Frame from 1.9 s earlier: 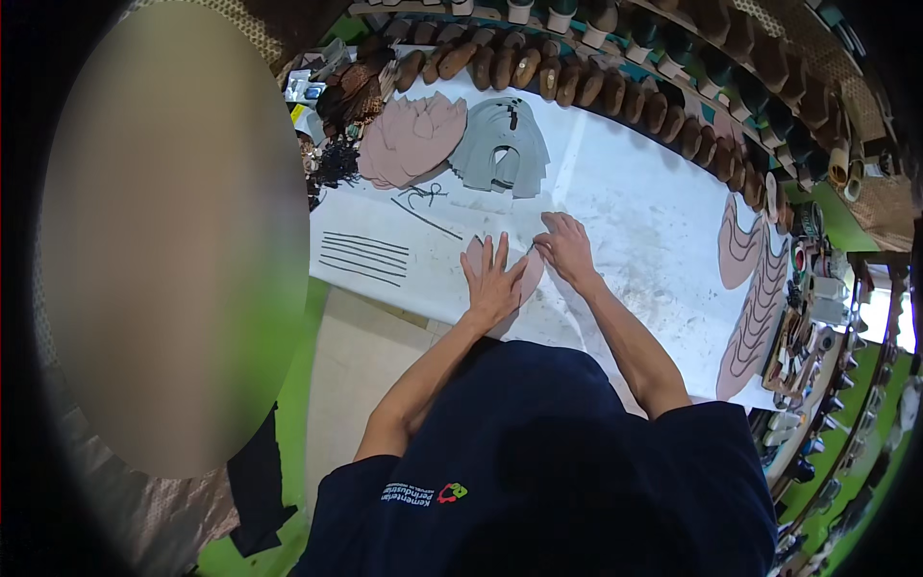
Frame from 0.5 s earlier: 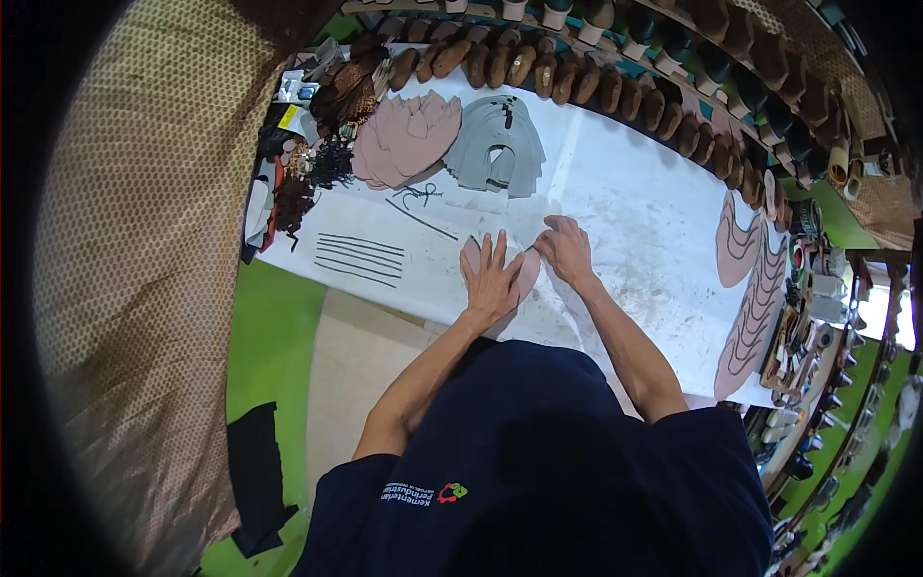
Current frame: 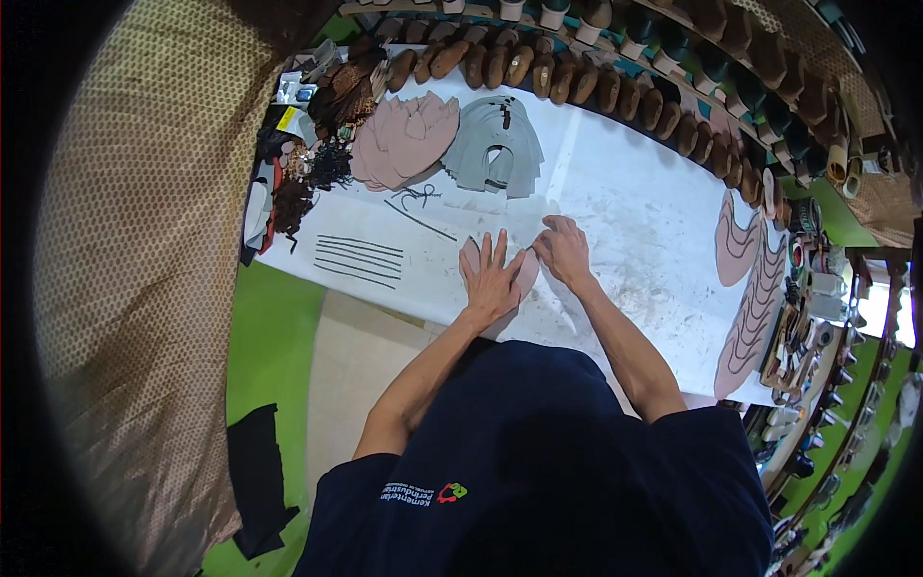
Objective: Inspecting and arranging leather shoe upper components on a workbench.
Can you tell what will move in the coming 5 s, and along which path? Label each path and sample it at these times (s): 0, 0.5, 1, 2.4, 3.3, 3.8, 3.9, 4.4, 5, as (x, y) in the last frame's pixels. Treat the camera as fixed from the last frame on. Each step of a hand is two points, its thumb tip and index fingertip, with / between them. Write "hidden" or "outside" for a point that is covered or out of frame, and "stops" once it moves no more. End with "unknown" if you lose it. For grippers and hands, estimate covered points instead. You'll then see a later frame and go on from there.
pink U-shaped shoe upper with black trim: (512, 293) (511, 293) (498, 296) (490, 294) (491, 291) (493, 292) (492, 292) (508, 294) (614, 341)
left hand: (513, 284)/(525, 250) (513, 286)/(522, 248) (479, 296)/(475, 264) (470, 263)/(475, 237) (466, 280)/(464, 257) (471, 278)/(461, 253) (476, 279)/(466, 256) (487, 273)/(472, 262) (596, 320)/(593, 313)
right hand: (537, 244)/(541, 243) (538, 243)/(541, 241) (540, 267)/(530, 248) (491, 292)/(484, 270) (525, 288)/(543, 283) (537, 285)/(540, 286) (537, 285)/(539, 287) (548, 289)/(550, 288) (651, 345)/(652, 344)

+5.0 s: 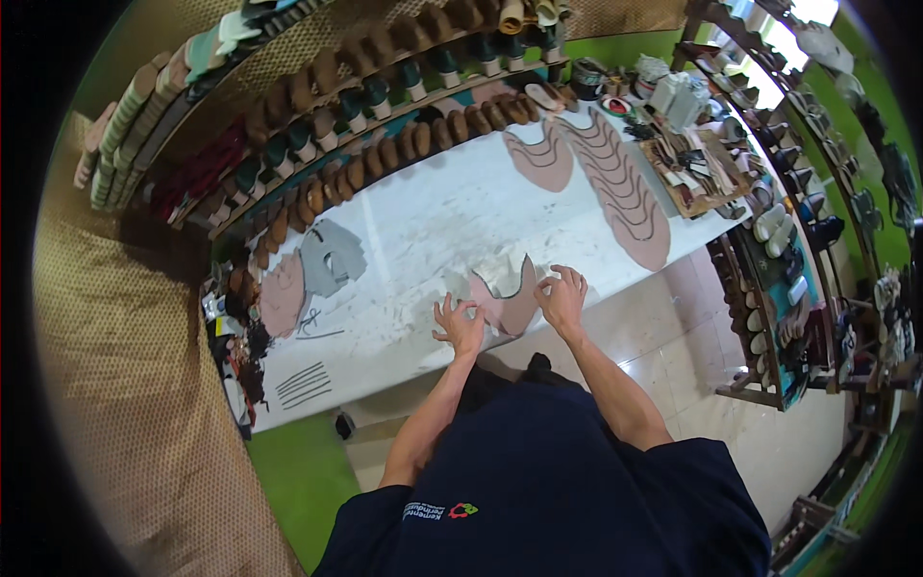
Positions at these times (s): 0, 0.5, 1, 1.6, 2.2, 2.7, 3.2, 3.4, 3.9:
pink U-shaped shoe upper with black trim: (511, 313) (535, 309) (538, 307) (566, 261) (563, 191) stops
left hand: (484, 311)/(479, 307) (507, 305)/(499, 306) (510, 304)/(492, 291) (524, 274)/(519, 278) (521, 199)/(518, 200) stops
right hand: (540, 289)/(543, 288) (562, 289)/(566, 287) (564, 287)/(569, 285) (583, 240)/(586, 238) (579, 177)/(582, 176) stops

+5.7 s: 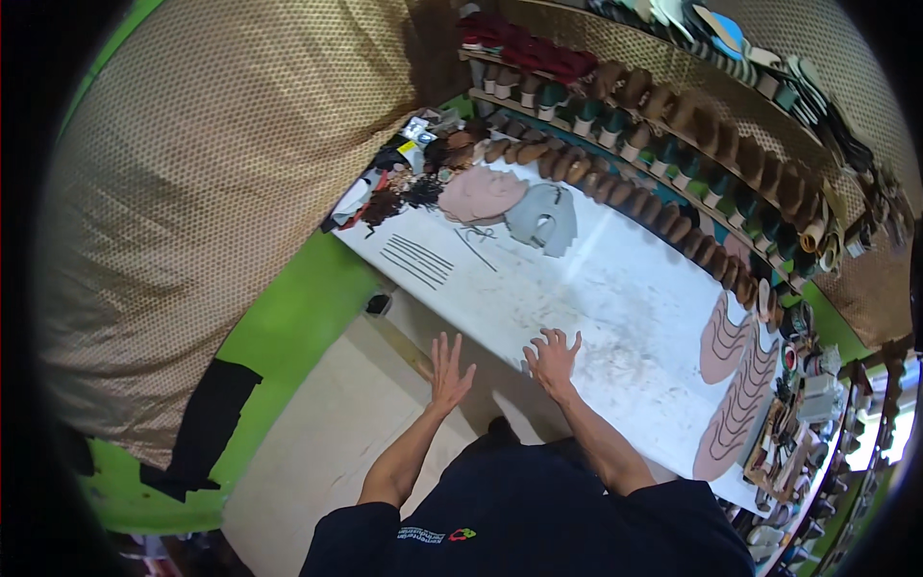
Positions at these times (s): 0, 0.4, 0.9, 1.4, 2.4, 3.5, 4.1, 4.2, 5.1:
pink U-shaped leather shoe upper: hidden hidden hidden (480, 201) (534, 137) (509, 317) stops
thin black trim strip: (424, 248) (424, 248) (424, 248) (424, 248) (424, 248) (421, 253) (437, 258) (438, 258) (474, 280)
left hand: (476, 368)/(458, 335) (428, 353)/(410, 324) (442, 290)/(438, 267) (458, 248)/(465, 233) (457, 242)/(466, 229) (399, 249)/(404, 242) (430, 263)/(437, 258) (430, 264)/(437, 258) (460, 286)/(460, 286)
right hand: (527, 351)/(534, 344) (487, 318)/(493, 311) (480, 245)/(486, 241) (477, 226)/(483, 220) (543, 166)/(546, 161) (453, 272)/(457, 273) (458, 271)/(462, 270) (458, 272)/(461, 269) (498, 301)/(505, 303)

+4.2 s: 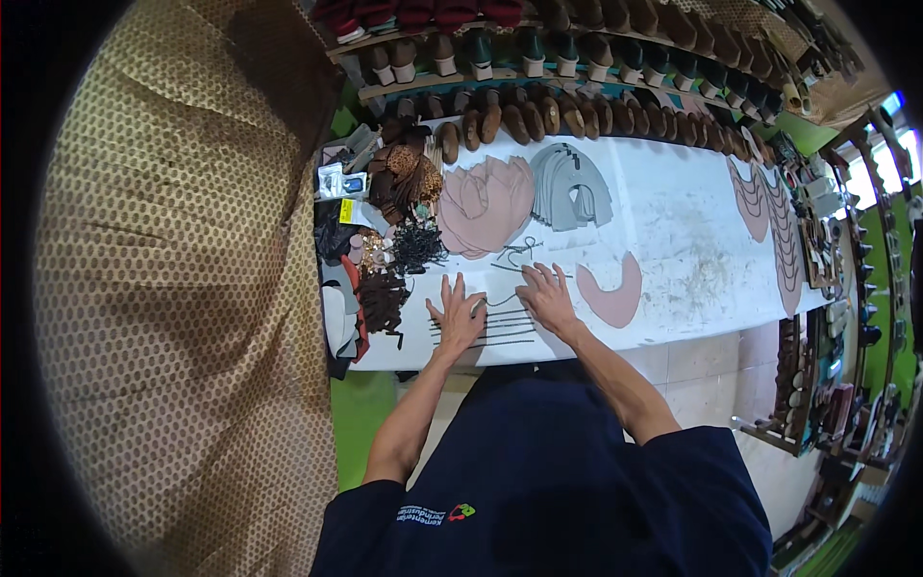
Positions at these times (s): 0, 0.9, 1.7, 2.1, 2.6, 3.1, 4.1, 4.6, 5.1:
thin black trim strip: (500, 303) (561, 299) (627, 314) (626, 310) (627, 309) (624, 308) (614, 294) stops
left hand: (484, 311)/(484, 299) (540, 311)/(533, 309) (584, 310)/(574, 305) (574, 299)/(569, 298) (565, 292)/(569, 277) stops
right hand: (525, 298)/(523, 293) (592, 299)/(597, 296) (662, 330)/(662, 332) (666, 327)/(666, 328) (593, 311)/(596, 304) (592, 297)/(595, 296) (585, 275)/(588, 275) (588, 275)/(592, 272) (597, 280)/(600, 281)

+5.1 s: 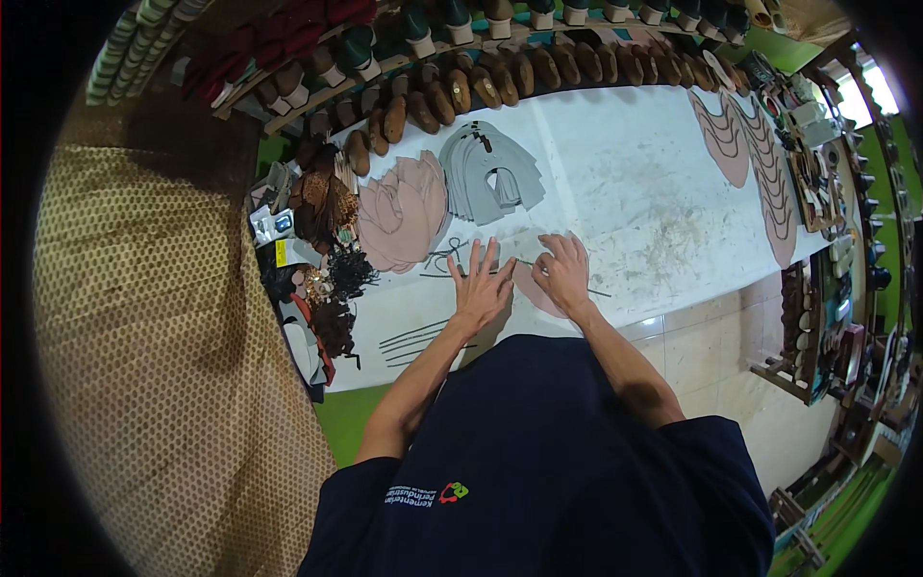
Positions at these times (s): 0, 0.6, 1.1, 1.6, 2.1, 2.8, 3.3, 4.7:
right hand: (539, 267)/(543, 267) (540, 270)/(544, 267) (542, 271)/(546, 268) (538, 275)/(544, 274) (538, 274)/(542, 274) (536, 276)/(541, 275) (539, 269)/(539, 266) (555, 285)/(557, 278)

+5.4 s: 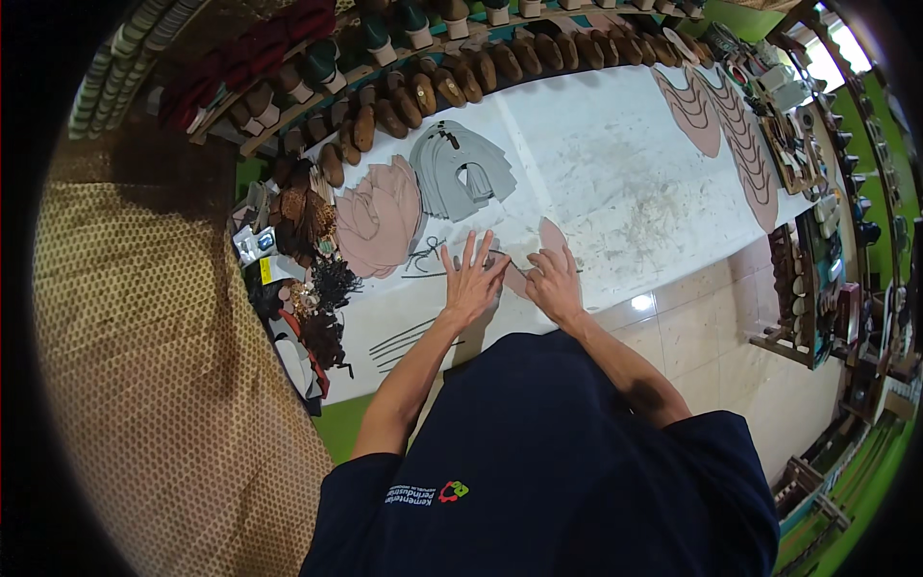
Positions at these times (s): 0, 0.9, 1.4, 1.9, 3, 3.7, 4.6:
left hand: (498, 278)/(511, 257) (503, 282)/(514, 260) (504, 282)/(516, 262) (502, 284)/(518, 265) (509, 293)/(521, 268) (512, 293)/(527, 269) (525, 292)/(526, 268)
right hand: (531, 281)/(532, 277) (531, 285)/(535, 279) (535, 281)/(538, 280) (537, 278)/(539, 277) (538, 271)/(540, 269) (538, 269)/(539, 266) (557, 281)/(562, 272)

